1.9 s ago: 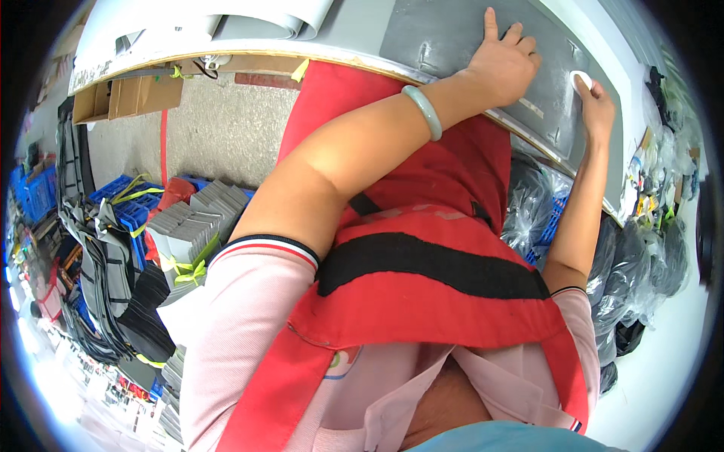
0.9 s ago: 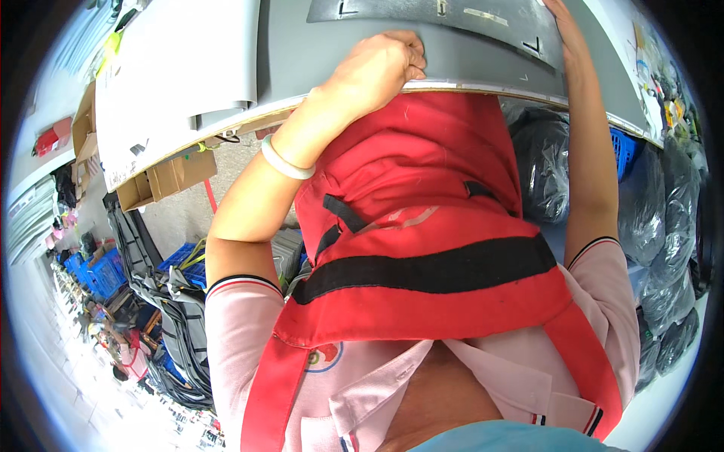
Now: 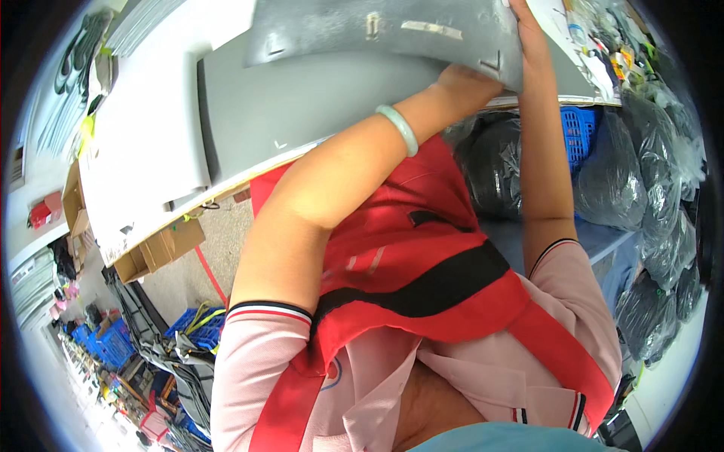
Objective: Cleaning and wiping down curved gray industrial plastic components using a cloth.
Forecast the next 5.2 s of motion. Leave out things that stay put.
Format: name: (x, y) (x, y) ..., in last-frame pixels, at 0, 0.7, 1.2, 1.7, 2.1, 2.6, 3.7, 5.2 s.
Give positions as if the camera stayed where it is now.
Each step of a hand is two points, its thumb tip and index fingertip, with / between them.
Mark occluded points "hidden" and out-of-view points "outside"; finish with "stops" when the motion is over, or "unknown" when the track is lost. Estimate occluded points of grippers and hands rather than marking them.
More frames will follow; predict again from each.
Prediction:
dark gray slotted template: (390, 17) (378, 24) (349, 49) (353, 66) (352, 81) (351, 84) (351, 76) (342, 65)
round white chalk: (508, 2) (502, 20) (453, 6) (441, 9) hidden hidden hidden (459, 81)
gray sheet with white backing: (362, 90) (135, 151) (152, 153) stops
left hand: (488, 84)/(499, 72) (34, 211)/(33, 214) (106, 234)/(97, 246) (291, 134)/(283, 120) (292, 149)/(287, 134) (289, 151)/(284, 142) (291, 150)/(285, 141) (364, 58)/(363, 39)
right hand: outside (501, 22)/(478, 16) (452, 6)/(442, 8) (439, 7)/(445, 13) (437, 18)/(451, 26) (437, 21)/(456, 31) (436, 23)/(441, 24) (454, 78)/(454, 66)

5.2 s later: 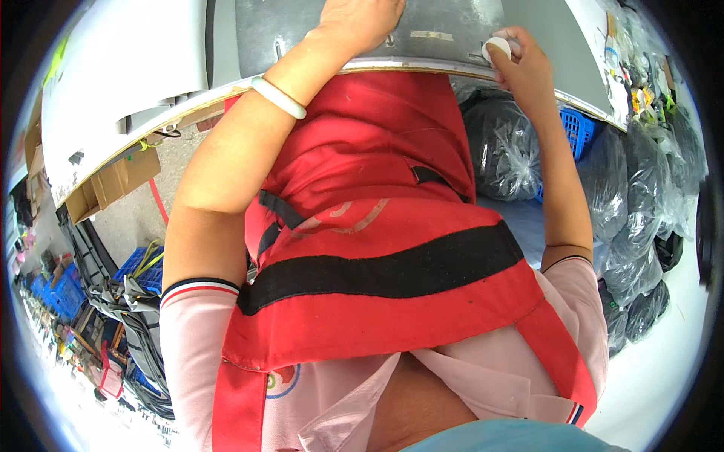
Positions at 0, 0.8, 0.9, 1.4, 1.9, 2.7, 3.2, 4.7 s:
dark gray slotted template: (379, 11) (379, 11) (379, 11) (379, 11) (379, 11) (379, 11) (379, 11) outside
round white chalk: (496, 50) outside outside outside outside outside (296, 37) outside
right hand: (492, 45)/(494, 34) outside outside outside outside outside (282, 39)/(290, 24) outside

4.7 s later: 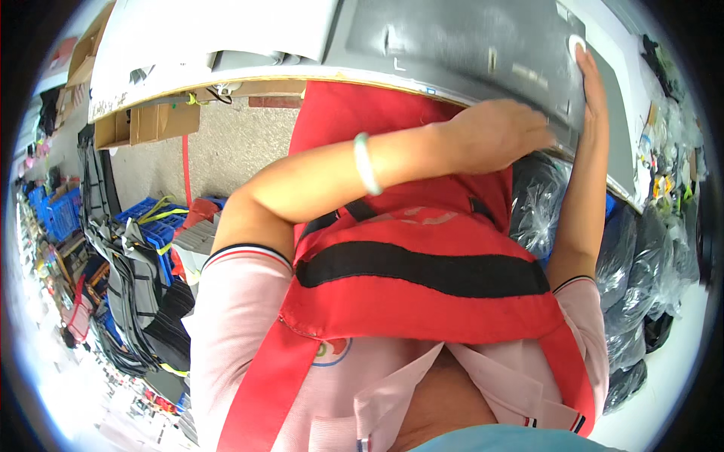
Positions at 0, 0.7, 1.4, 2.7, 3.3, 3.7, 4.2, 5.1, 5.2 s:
dark gray slotted template: (481, 36) (480, 30) (485, 10) (489, 41) (487, 40) (477, 49) (479, 41) (473, 55) (470, 54)
round white chalk: (577, 47) (569, 45) (618, 86) (585, 65) (569, 56) (566, 59) (568, 62) hidden hidden
gray sheet with white backing: (452, 77) (481, 75) (454, 62) outside stops
left hand: (527, 143)/(550, 133) (443, 81)/(466, 72) (560, 98)/(554, 88) outside (388, 37)/(392, 22) (402, 76)/(405, 57) (407, 81)/(409, 68) (405, 79)/(405, 68) (403, 79)/(403, 67)
right hand: (573, 45)/(566, 42) (570, 40)/(566, 37) (620, 87)/(606, 69) (588, 72)/(586, 71) (570, 56)/(565, 53) (568, 60)/(567, 62) (566, 62)/(564, 61) (568, 59)/(567, 65) (566, 60)/(566, 68)

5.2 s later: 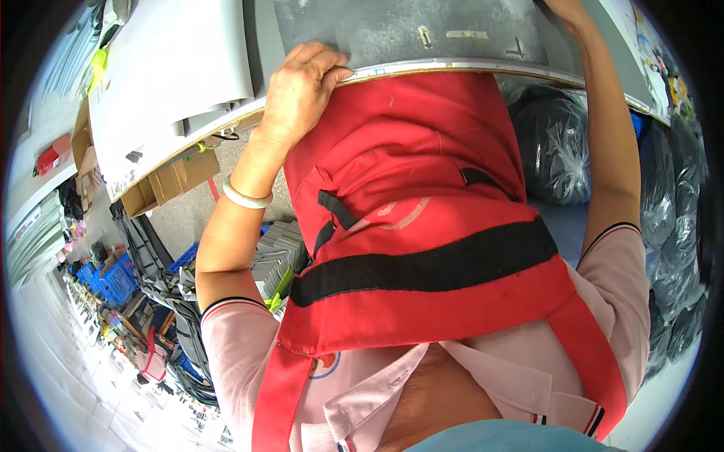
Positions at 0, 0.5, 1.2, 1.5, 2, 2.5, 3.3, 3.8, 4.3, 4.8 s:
dark gray slotted template: (416, 15) (416, 17) outside stops
round white chalk: hidden hidden hidden outside (528, 31) (532, 46) outside outside outside outside
left hand: (345, 73)/(341, 62) (350, 72)/(343, 61) (344, 72)/(336, 62) (426, 10)/(426, 1) outside outside (436, 10)/outside (435, 7)/outside (443, 11)/outside (446, 10)/outside
right hand: outside outside outside outside (526, 35)/(525, 29) (529, 50)/(531, 45) outside outside outside outside

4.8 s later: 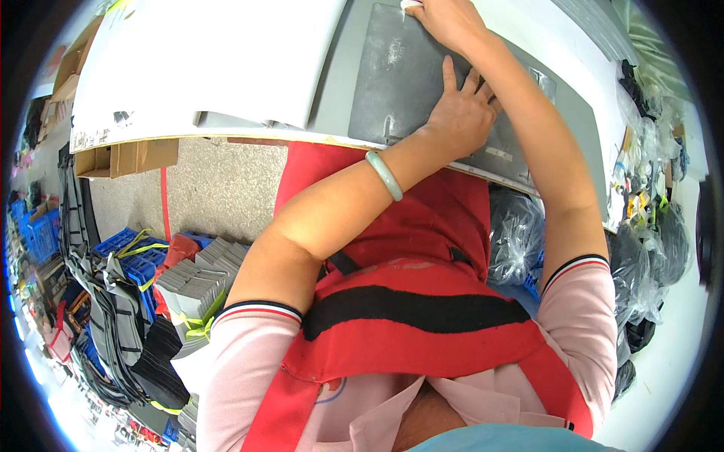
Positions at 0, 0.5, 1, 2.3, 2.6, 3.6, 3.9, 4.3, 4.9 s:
dark gray slotted template: (458, 85) (458, 85) (458, 85) (458, 85) (465, 103) (494, 105) (487, 108) (484, 109) (470, 101)
round white chalk: (411, 6) (420, 11) (415, 109) (559, 115) (551, 108) (554, 104) hidden hidden hidden
gray sheet with white backing: (337, 85) (337, 85) (337, 85) (337, 85) (337, 85) (471, 144) (462, 139) stops
left hand: (485, 117)/(495, 96) (490, 121)/(496, 97) (503, 121)/(507, 90) (493, 117)/(499, 97) (492, 124)/(506, 106) (457, 152)/(457, 137) (447, 151)/(452, 134) (449, 150)/(449, 136) (402, 136)/(436, 130)
right hand: (412, 6)/(420, 4) (418, 5)/(423, 5) (411, 102)/(413, 92) (553, 112)/(555, 111) (552, 108)/(548, 105) (557, 98)/(549, 91) stops

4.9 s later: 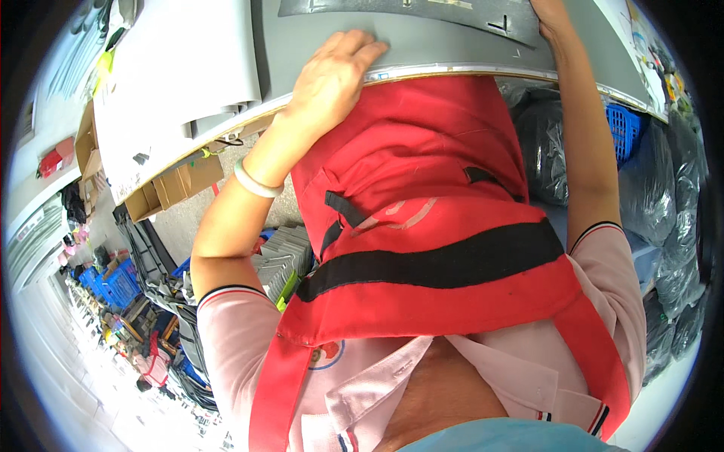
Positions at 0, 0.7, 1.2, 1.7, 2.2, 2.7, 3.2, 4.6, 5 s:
dark gray slotted template: (419, 7) (608, 15) outside outside outside outside (417, 10) stops
round white chalk: hidden hidden (594, 29) (609, 38) (588, 22) outside hidden hidden outside
gray sheet with white backing: (419, 40) (442, 20) (434, 36) (192, 62) (181, 84) (178, 68) stops
left hand: (355, 67)/(384, 46) (562, 69)/(563, 64) outside (100, 114)/(107, 115) (146, 142)/(140, 156) (120, 101)/(107, 102) (351, 76)/(341, 57) (342, 78)/(337, 70) (410, 44)/(406, 39)

